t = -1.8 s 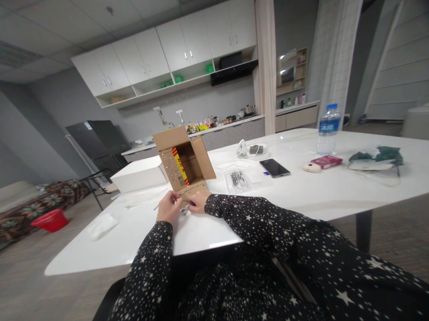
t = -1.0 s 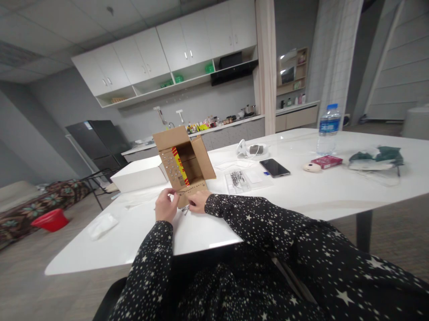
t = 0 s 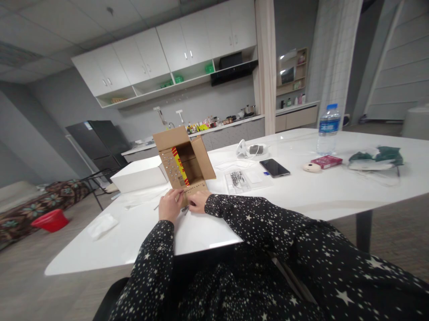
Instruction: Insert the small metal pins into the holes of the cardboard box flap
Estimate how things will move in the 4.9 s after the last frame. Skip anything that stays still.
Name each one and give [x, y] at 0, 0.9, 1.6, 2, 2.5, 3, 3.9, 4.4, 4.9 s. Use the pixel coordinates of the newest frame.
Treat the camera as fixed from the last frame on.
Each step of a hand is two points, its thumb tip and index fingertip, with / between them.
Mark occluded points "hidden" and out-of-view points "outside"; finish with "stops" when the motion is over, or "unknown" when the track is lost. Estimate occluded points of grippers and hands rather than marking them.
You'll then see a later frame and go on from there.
small metal pin: hidden hidden hidden hidden hidden hidden [183, 204] [180, 199] [176, 195]
left hand: [182, 194]/[183, 192] [184, 198]/[184, 197] [185, 205]/[184, 206] [186, 207]/[185, 207] [187, 207]/[185, 207] [186, 207]/[184, 208] [184, 204]/[181, 206] [181, 201]/[180, 200] [177, 195]/[177, 193]

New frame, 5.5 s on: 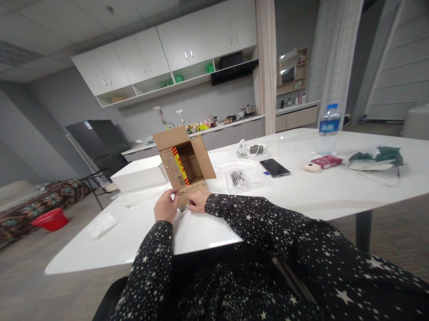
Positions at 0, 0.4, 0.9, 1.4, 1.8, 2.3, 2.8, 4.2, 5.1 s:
left hand: [178, 195]/[178, 193] [177, 193]/[178, 192] [177, 193]/[177, 191] [180, 192]/[178, 193] [182, 194]/[182, 192] [183, 196]/[183, 195] [187, 204]/[186, 204] [190, 207]/[188, 209] [189, 206]/[188, 208]

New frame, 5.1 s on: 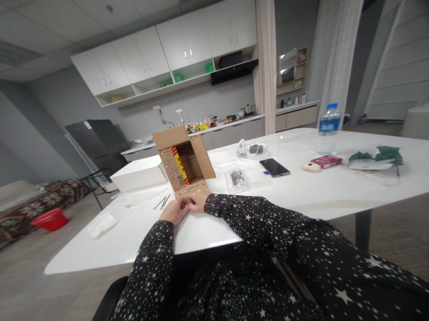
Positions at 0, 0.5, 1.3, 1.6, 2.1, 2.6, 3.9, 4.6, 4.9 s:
small metal pin: hidden [181, 194] [179, 191] [179, 191] [174, 193] [173, 194] [169, 195] [165, 197] [164, 196]
left hand: [189, 206]/[187, 207] [182, 194]/[180, 196] [177, 191]/[176, 192] [177, 191]/[176, 192] [172, 191]/[170, 191] [173, 191]/[171, 192] [173, 192]/[171, 193] [170, 193]/[169, 195] [169, 193]/[168, 195]
right hand: [189, 206]/[193, 205] [187, 202]/[190, 200] [187, 196]/[184, 195] [187, 193]/[182, 188] [192, 187]/[190, 186] [192, 188]/[190, 187] [188, 189]/[185, 188] stops

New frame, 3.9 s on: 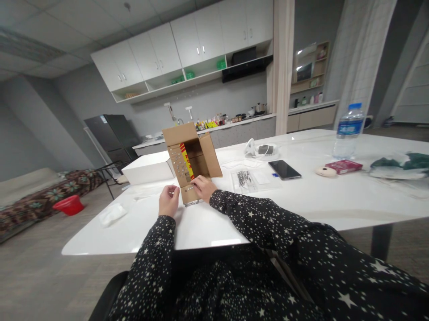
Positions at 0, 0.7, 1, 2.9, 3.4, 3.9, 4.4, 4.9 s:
small metal pin: [175, 191] [171, 192] [170, 191] hidden hidden [167, 191] [158, 198] [156, 199]

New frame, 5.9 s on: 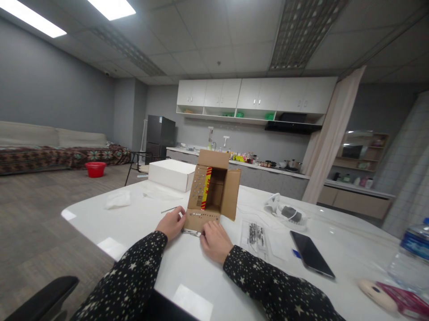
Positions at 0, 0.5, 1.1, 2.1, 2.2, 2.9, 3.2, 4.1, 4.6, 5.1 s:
small metal pin: [195, 235] [195, 236] [198, 234] [197, 234] [197, 234] [196, 242] [199, 240] [200, 221] [204, 196] [203, 200]
right hand: [203, 236]/[204, 236] [203, 237]/[205, 236] [205, 239]/[205, 237] [204, 241]/[204, 240] [204, 241]/[204, 239] [205, 239]/[205, 238] [206, 239]/[206, 238] [205, 227]/[206, 228] [207, 200]/[205, 199] [207, 201]/[206, 200]

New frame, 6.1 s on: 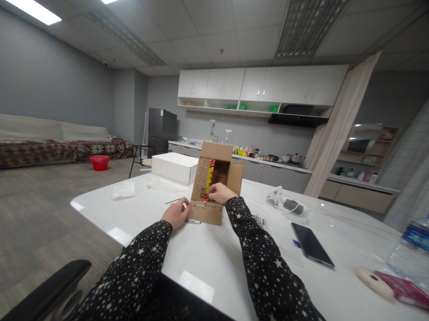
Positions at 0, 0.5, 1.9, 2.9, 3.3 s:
right hand: [210, 198]/[209, 198] [211, 198]/[209, 198] [205, 205]/[205, 204] [206, 208]/[210, 208] [207, 208]/[210, 207]

